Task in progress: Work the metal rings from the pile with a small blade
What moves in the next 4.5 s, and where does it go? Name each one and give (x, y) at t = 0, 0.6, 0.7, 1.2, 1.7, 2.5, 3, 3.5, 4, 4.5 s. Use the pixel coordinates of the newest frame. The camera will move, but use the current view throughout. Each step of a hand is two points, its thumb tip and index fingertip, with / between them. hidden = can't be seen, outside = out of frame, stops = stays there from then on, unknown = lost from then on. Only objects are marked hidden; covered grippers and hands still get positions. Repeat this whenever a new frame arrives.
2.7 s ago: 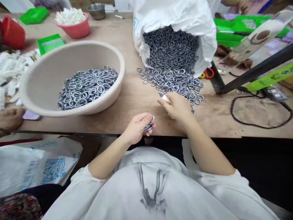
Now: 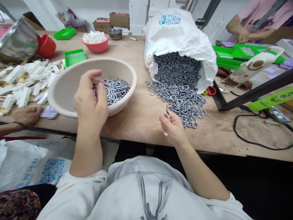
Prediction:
small blade with white handle: (168, 114) (164, 96) (166, 94) (171, 115) (171, 120) (167, 112) (152, 105) (168, 117) (164, 115) (155, 101)
bunch of metal rings: hidden hidden hidden (162, 118) (159, 123) (164, 142) (137, 126) (158, 123) (160, 133) (141, 126)
left hand: (104, 87)/(100, 74) (153, 117)/(154, 115) (153, 117)/(153, 116) (161, 115)/(159, 123) (162, 120)/(157, 128) (165, 136)/(160, 144) (141, 116)/(144, 119) (162, 119)/(157, 127) (162, 126)/(155, 135) (147, 121)/(149, 120)
right hand: (160, 115)/(162, 121) (163, 95)/(165, 93) (164, 95)/(164, 97) (163, 112)/(162, 121) (170, 117)/(164, 128) (163, 113)/(167, 124) (147, 107)/(149, 111) (162, 118)/(158, 120) (163, 116)/(166, 126) (154, 104)/(156, 101)

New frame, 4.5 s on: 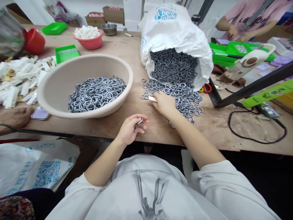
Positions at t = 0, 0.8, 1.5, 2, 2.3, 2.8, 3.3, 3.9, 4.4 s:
small blade with white handle: (152, 98) (158, 117) (152, 121) (146, 95) (154, 102) (163, 114) (155, 125) (142, 96) (161, 119)
bunch of metal rings: (138, 125) (152, 119) (149, 120) (140, 128) (138, 124) (153, 124) (152, 125) (135, 128) (152, 123)
left hand: (144, 120)/(146, 118) (156, 116)/(153, 124) (154, 119)/(149, 124) (145, 122)/(148, 119) (143, 112)/(143, 116) (157, 117)/(153, 126) (157, 118)/(152, 126) (139, 118)/(141, 121) (155, 118)/(152, 126)
right hand: (151, 102)/(152, 99) (150, 119)/(151, 117) (150, 122)/(155, 128) (147, 98)/(148, 96) (145, 104)/(147, 108) (159, 117)/(158, 120) (153, 125)/(160, 133) (143, 97)/(144, 98) (153, 120)/(152, 119)

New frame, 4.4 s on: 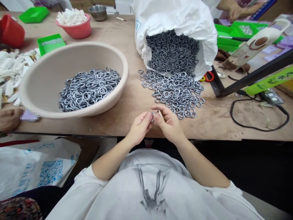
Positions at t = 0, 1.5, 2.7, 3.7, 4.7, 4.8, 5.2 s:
small blade with white handle: (161, 114) (161, 106) (151, 104) (163, 116) (171, 104) (164, 104) (155, 103)
bunch of metal rings: (152, 118) (138, 122) (147, 129) (151, 124) (114, 97) (87, 73) hidden
left hand: (155, 113)/(152, 121) (142, 108)/(143, 114) (152, 122)/(150, 130) (158, 114)/(154, 121) (118, 94)/(117, 91) (97, 83)/(89, 71) (88, 84)/(83, 82)
right hand: (152, 115)/(152, 113) (149, 101)/(154, 107) (148, 108)/(150, 108) (160, 117)/(161, 124) (164, 104)/(168, 110) (159, 106)/(162, 106) (156, 104)/(157, 102)

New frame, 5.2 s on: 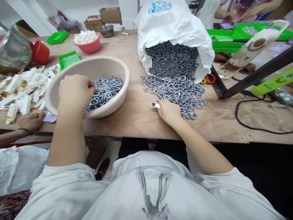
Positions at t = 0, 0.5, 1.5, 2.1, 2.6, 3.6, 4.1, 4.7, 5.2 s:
small blade with white handle: (156, 106) (163, 110) (157, 115) (165, 100) (159, 109) (153, 120) (145, 104) (161, 112) (156, 122)
bunch of metal rings: hidden (155, 110) (150, 121) (152, 126) (150, 113) (151, 119) (143, 126) (152, 123) (152, 122)
metal ring: hidden hidden hidden hidden (147, 102) (142, 104) (147, 109) (153, 117) hidden
left hand: (96, 90)/(92, 90) (139, 105)/(143, 102) (151, 113)/(149, 125) (156, 121)/(153, 131) (150, 111)/(150, 117) (154, 118)/(149, 125) (145, 121)/(149, 121) (158, 117)/(156, 125) (156, 114)/(153, 123)
right hand: (157, 107)/(159, 105) (158, 108)/(157, 113) (153, 118)/(154, 121) (159, 102)/(163, 104) (151, 106)/(155, 113) (150, 124)/(159, 130) (144, 106)/(146, 103) (153, 116)/(154, 117) (154, 124)/(161, 130)

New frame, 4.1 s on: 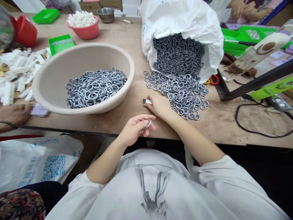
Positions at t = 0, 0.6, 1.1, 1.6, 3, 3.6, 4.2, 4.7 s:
small blade with white handle: (147, 101) (168, 112) (161, 122) (173, 96) (166, 113) (160, 105) (161, 112) (160, 121)
bunch of metal rings: (146, 125) (158, 123) (158, 121) (155, 126) (158, 122) (150, 126) (154, 120) (156, 120)
metal ring: (153, 108) (160, 117) hidden hidden hidden hidden hidden hidden
left hand: (150, 120)/(153, 120) (165, 117)/(160, 125) (163, 113)/(157, 123) (160, 121)/(161, 123) (164, 113)/(158, 124) (156, 118)/(155, 126) (158, 112)/(156, 120) (162, 111)/(156, 120)
right hand: (146, 103)/(148, 101) (160, 116)/(158, 116) (160, 124)/(165, 131) (167, 99)/(171, 98) (163, 115)/(164, 120) (157, 107)/(160, 106) (157, 114)/(156, 113) (157, 124)/(161, 127)

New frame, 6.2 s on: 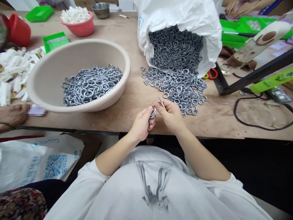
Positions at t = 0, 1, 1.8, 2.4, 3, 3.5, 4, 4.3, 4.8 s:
small blade with white handle: (162, 103) (156, 116) (166, 98) (172, 96) (165, 100) (154, 115) (161, 87) (165, 91) (163, 104)
bunch of metal rings: (152, 115) (152, 117) (140, 105) hidden hidden hidden hidden hidden hidden
metal ring: hidden hidden hidden (162, 99) (156, 109) (154, 109) (147, 113) (141, 109) (153, 113)
metal ring: hidden hidden hidden hidden hidden hidden hidden (157, 94) (156, 108)
left hand: (155, 104)/(154, 114) (156, 107)/(152, 118) (139, 98)/(137, 108) (103, 74)/(100, 84) (158, 103)/(153, 117) (156, 103)/(150, 116) (150, 110)/(151, 111) (146, 105)/(148, 107) (159, 104)/(157, 115)
right hand: (155, 104)/(153, 108) (154, 119)/(159, 126) (159, 99)/(160, 103) (164, 92)/(165, 102) (161, 105)/(157, 107) (152, 117)/(158, 123) (159, 90)/(163, 89) (155, 93)/(156, 98) (155, 108)/(157, 111)

